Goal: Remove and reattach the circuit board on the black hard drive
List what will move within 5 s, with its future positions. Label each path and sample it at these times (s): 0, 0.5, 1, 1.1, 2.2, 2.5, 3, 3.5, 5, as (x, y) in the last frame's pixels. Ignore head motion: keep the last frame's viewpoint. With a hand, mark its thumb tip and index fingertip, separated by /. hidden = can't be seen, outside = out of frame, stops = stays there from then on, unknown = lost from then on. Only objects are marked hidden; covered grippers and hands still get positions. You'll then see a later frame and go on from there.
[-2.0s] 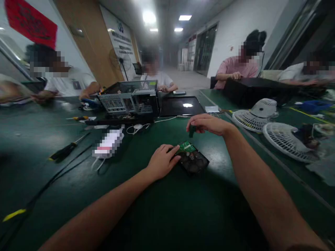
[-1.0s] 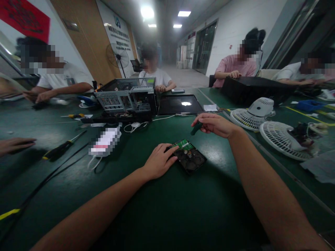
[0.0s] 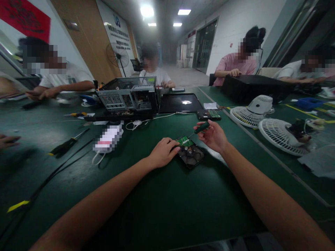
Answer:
small green-handled screwdriver: (200, 128) (202, 129) (201, 130) (201, 130) (198, 128) (193, 125) (190, 122) (192, 122) (193, 125)
left hand: (179, 148)/(180, 144) (183, 138)/(179, 143) (174, 145)/(176, 144) (172, 146)/(175, 145) (173, 148)/(175, 145) (173, 149)/(175, 145) (174, 147)/(177, 142) (175, 146)/(179, 139) (177, 151)/(180, 140)
right hand: (208, 120)/(200, 123) (210, 122)/(201, 125) (209, 122)/(201, 125) (209, 123)/(201, 126) (205, 121)/(197, 123) (198, 116)/(192, 122) (191, 115)/(188, 117) (194, 119)/(191, 118) (193, 126)/(188, 121)

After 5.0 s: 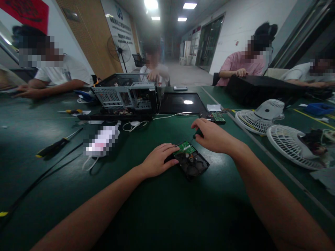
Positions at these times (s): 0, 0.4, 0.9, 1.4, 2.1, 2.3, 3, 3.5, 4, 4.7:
right hand: (197, 134)/(192, 128) (198, 135)/(191, 128) (198, 135)/(192, 128) (202, 136)/(194, 129) (201, 136)/(193, 129) (199, 134)/(196, 128) (198, 133)/(195, 128) (201, 137)/(197, 135) stops

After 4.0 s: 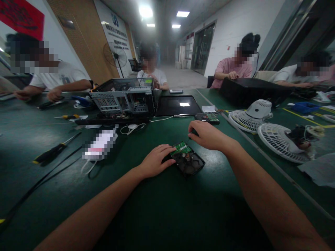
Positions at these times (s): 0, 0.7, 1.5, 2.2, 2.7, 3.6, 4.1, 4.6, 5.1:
small green-handled screwdriver: (192, 132) (193, 132) (193, 132) (193, 133) (198, 131) (224, 125) (223, 128) (202, 131) (201, 135)
right hand: (191, 134)/(190, 133) (191, 135)/(191, 133) (191, 134)/(189, 132) (195, 135)/(190, 134) (195, 132)/(195, 131) (222, 129)/(224, 128) (221, 131)/(222, 130) (201, 135)/(201, 134) (198, 134)/(197, 133)

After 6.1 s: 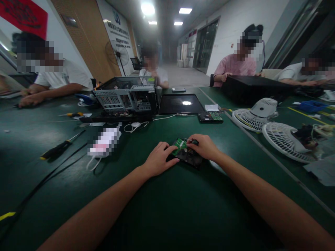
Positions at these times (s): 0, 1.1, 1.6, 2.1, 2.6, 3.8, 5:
black hard drive with green circuit board: (188, 153) (188, 153) (189, 153) (189, 154) (189, 154) (192, 148) (190, 146)
small green-handled screwdriver: (193, 142) (204, 126) (211, 130) (212, 126) (203, 130) (180, 123) (181, 123)
left hand: (178, 159)/(178, 148) (178, 159)/(177, 148) (176, 150)/(176, 139) (189, 134)/(190, 128) (198, 136)/(212, 120) (184, 124)/(183, 118) (183, 126)/(185, 116)
right hand: (189, 144)/(188, 144) (201, 128)/(204, 122) (210, 124)/(212, 127) (208, 128)/(213, 124) (200, 135)/(197, 132) (208, 151)/(211, 152) (199, 146)/(199, 143)

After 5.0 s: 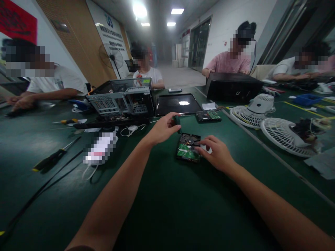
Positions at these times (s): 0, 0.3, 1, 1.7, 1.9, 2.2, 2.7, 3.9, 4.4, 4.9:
left hand: (181, 127)/(182, 117) (181, 127)/(182, 117) (182, 129)/(184, 119) (181, 129)/(182, 118) (181, 129)/(182, 118) (181, 130)/(185, 117) (186, 126)/(190, 117) (184, 126)/(185, 117) (187, 126)/(186, 120) (186, 126)/(186, 120)
right hand: (198, 148)/(198, 144) (191, 166)/(190, 154) (192, 162)/(189, 156) (193, 161)/(191, 156) (193, 161)/(191, 155) (193, 161)/(191, 156) (195, 158)/(192, 153) (193, 159)/(192, 153) stops

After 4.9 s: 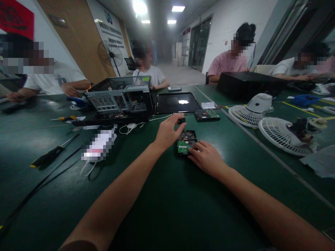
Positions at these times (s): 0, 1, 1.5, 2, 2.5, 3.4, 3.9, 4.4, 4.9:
right hand: (190, 155)/(190, 151) (187, 157)/(183, 149) (187, 155)/(182, 150) (188, 157)/(184, 150) (188, 157)/(183, 150) (191, 156)/(183, 150) (200, 145)/(196, 141) (197, 145)/(196, 141) (197, 146)/(196, 141)

